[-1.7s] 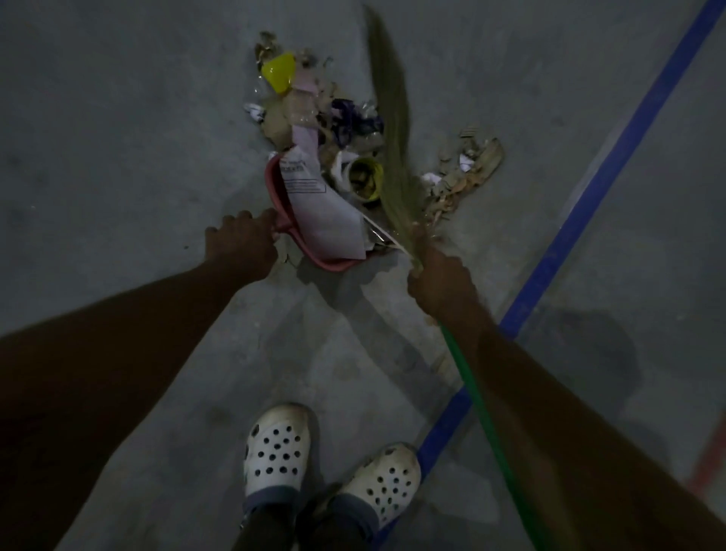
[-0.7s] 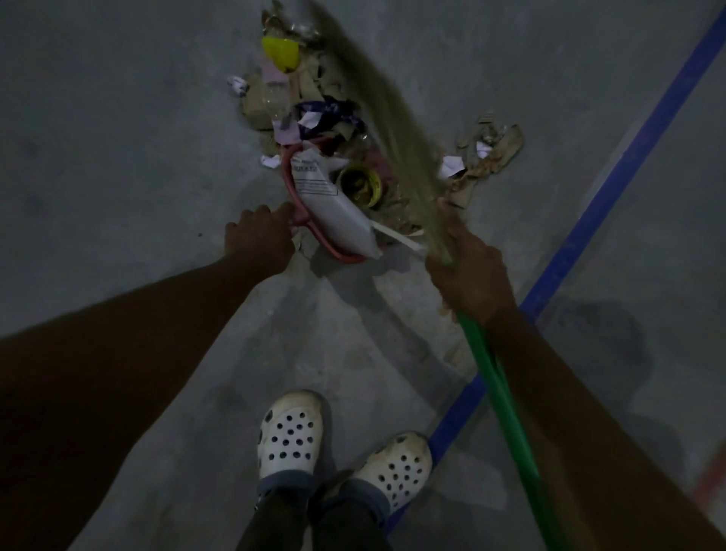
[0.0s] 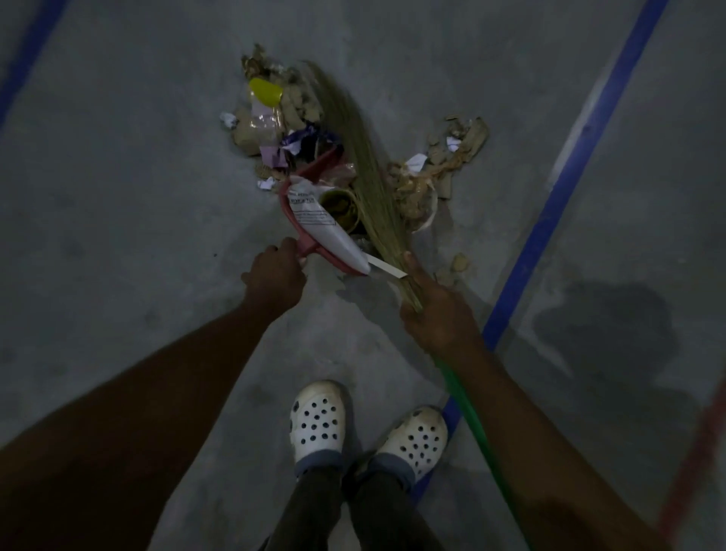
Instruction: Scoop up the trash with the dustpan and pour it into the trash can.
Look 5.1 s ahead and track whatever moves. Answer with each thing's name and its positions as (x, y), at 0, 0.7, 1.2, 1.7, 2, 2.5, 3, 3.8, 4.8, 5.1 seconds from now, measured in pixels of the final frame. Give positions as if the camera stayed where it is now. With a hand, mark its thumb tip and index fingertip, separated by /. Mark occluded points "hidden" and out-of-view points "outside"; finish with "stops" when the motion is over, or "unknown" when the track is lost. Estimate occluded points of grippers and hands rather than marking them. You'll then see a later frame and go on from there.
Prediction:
red plastic dustpan: (329, 212) hidden hidden hidden hidden hidden hidden hidden outside outside
grass broom with green handle: (397, 259) hidden hidden hidden hidden hidden hidden hidden outside outside

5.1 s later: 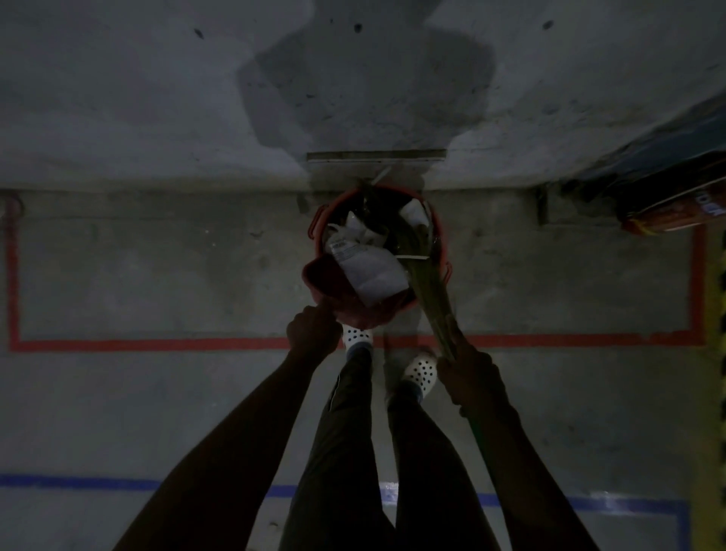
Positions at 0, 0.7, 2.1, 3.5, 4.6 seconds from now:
red plastic dustpan: (352, 292) (342, 338) (358, 295) (351, 280) (316, 437)
grass broom with green handle: (436, 304) (462, 337) (481, 363) (436, 320) (445, 441)
white printed paper sheet: (370, 269) (361, 431) stops
left hand: (331, 323)/(328, 307) (329, 373)/(326, 354) (346, 319)/(345, 318) (345, 291)/(334, 279) (304, 490)/(297, 468)
right hand: (442, 360)/(454, 317) (470, 400)/(478, 340) (484, 433)/(506, 374) (445, 374)/(453, 327) (471, 510)/(457, 428)

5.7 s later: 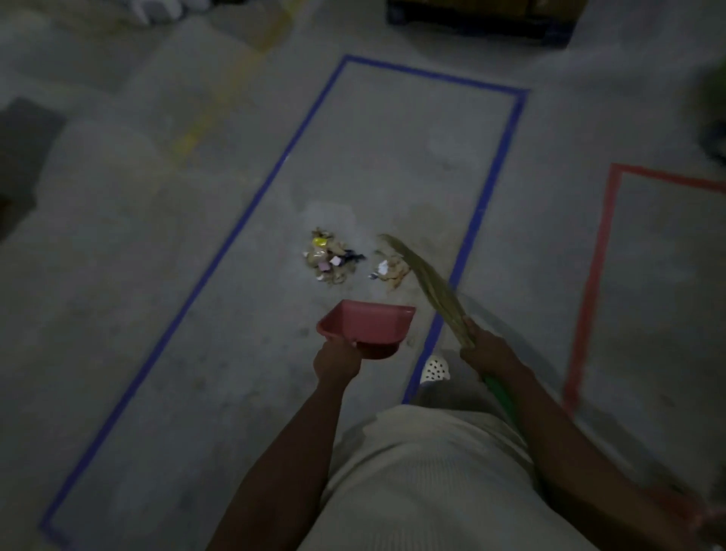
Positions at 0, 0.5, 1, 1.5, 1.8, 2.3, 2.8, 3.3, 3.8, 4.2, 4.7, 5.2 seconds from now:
red plastic dustpan: (366, 326) (266, 310) (180, 252) (184, 191) (197, 191) (229, 220) (229, 219) (232, 223) (246, 214) (261, 216) (278, 230) (281, 247)
grass broom with green handle: (451, 312) (350, 262) (250, 232) (239, 199) (233, 213) (252, 249) (232, 236) (229, 229) (258, 232) (276, 225) (276, 294) (279, 297)
pile of cardboard and paper scraps: (331, 259) (331, 259) (331, 259) (331, 259) (331, 259) (327, 256) (317, 251) (311, 245) (322, 256) stops
left hand: (352, 342)/(340, 342) (261, 330)/(261, 339) (166, 272)/(166, 280) (162, 202)/(161, 207) (177, 206)/(175, 202) (209, 232)/(210, 224) (207, 227)/(208, 221) (210, 230)/(212, 224) (225, 221)/(228, 214) (242, 221)/(241, 216) (257, 232)/(260, 225) (260, 247)/(264, 241)
right hand: (463, 352)/(468, 315) (364, 279)/(361, 260) (251, 244)/(259, 231) (228, 208)/(245, 205) (224, 220)/(243, 217) (240, 254)/(250, 256) (218, 239)/(225, 242) (219, 232)/(228, 230) (248, 233)/(249, 235) (270, 230)/(268, 229) (266, 291)/(268, 294) (270, 295)/(277, 296)

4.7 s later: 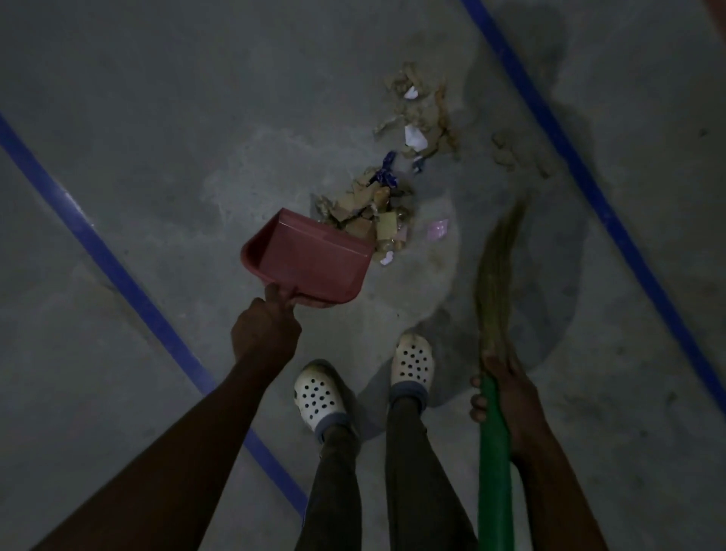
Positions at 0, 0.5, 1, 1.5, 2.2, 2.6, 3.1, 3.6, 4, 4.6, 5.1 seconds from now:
red plastic dustpan: (309, 258) (367, 273) (430, 244) (407, 222) (356, 225) (311, 250) (305, 262) (288, 290) (316, 250) (329, 236) (332, 247)
grass broom with green handle: (493, 332) (552, 331) (537, 235) (569, 204) (499, 128) (452, 194) (423, 215) (488, 252) (431, 266) (390, 281) (440, 300)
pile of cardboard and paper scraps: (369, 210) (369, 210) (369, 210) (422, 166) (403, 172) (379, 200) (373, 207) (373, 218) (376, 211) (338, 212) (333, 226)
clear bottle with yellow cap: hidden hidden hidden hidden hidden hidden hidden hidden hidden (359, 266) (368, 291)
left hand: (288, 308)/(271, 294) (345, 319)/(328, 304) (413, 283)/(399, 268) (390, 263)/(374, 253) (346, 269)/(328, 262) (303, 296)/(287, 289) (288, 306)/(273, 296) (259, 338)/(248, 321) (289, 286)/(282, 271) (300, 257)/(297, 245) (304, 281)/(293, 272)
right hand: (476, 352)/(472, 348) (532, 349)/(537, 333) (528, 254)/(528, 249) (561, 222)/(579, 193) (495, 161)/(509, 109) (470, 233)/(466, 191) (429, 250)/(430, 217) (482, 279)/(499, 238) (434, 291)/(442, 259) (403, 312)/(400, 274) (447, 339)/(452, 288)

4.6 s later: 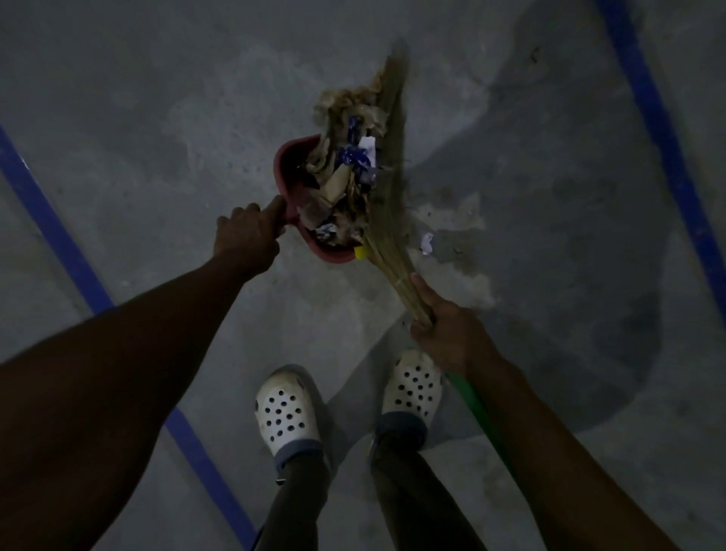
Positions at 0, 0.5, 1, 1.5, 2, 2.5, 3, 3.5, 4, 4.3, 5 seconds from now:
red plastic dustpan: (323, 202) (325, 218) (323, 213) (372, 148) hidden hidden hidden hidden hidden hidden hidden
grass broom with green handle: (399, 278) (479, 321) (392, 321) hidden hidden hidden hidden hidden hidden hidden hidden
pile of cardboard and paper scraps: (343, 176) (335, 195) (326, 187) (366, 128) outside hidden hidden hidden hidden hidden outside
clear bottle with yellow cap: (361, 251) (369, 281) stops
left hand: (278, 226)/(276, 208) (279, 261)/(267, 246) (275, 262)/(267, 251) (219, 334)/(206, 288) unknown
right hand: (413, 326)/(416, 269) (480, 386)/(506, 306) (401, 383)/(417, 309) unknown

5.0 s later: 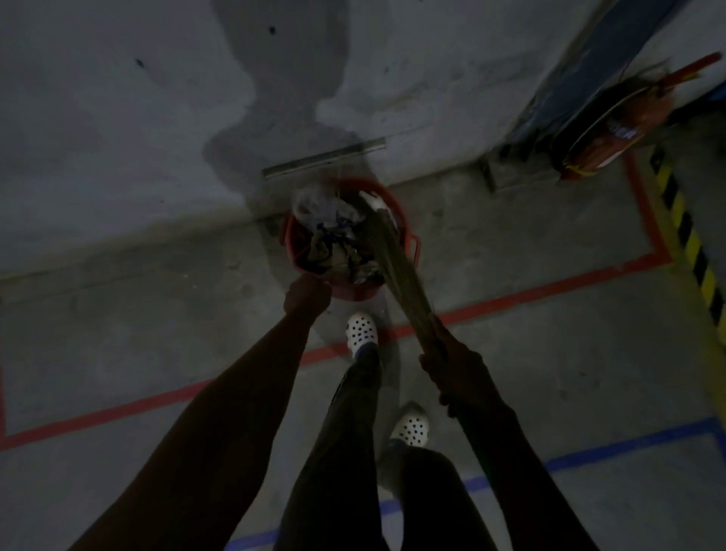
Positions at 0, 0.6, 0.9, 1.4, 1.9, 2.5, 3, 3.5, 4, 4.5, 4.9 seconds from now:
red plastic dustpan: (340, 264) (336, 249) (338, 260) (337, 242) (368, 307) outside outside outside outside outside outside
grass broom with green handle: (417, 312) (404, 272) (412, 277) (415, 257) (478, 288) (390, 548) outside outside outside outside outside
pile of cardboard and paper scraps: (338, 250) (347, 239) (343, 231) (343, 231) (343, 231) (343, 231) (343, 231) hidden hidden hidden hidden
left hand: (327, 276)/(316, 279) (322, 250)/(313, 255) (327, 263)/(317, 267) (325, 263)/(320, 271) (367, 349)/(356, 345) outside outside outside outside outside outside
right hand: (421, 351)/(434, 310) (406, 316)/(425, 286) (414, 318)/(430, 287) (432, 310)/(441, 263) (512, 339)/(495, 276) outside/(409, 509) outside outside outside outside outside

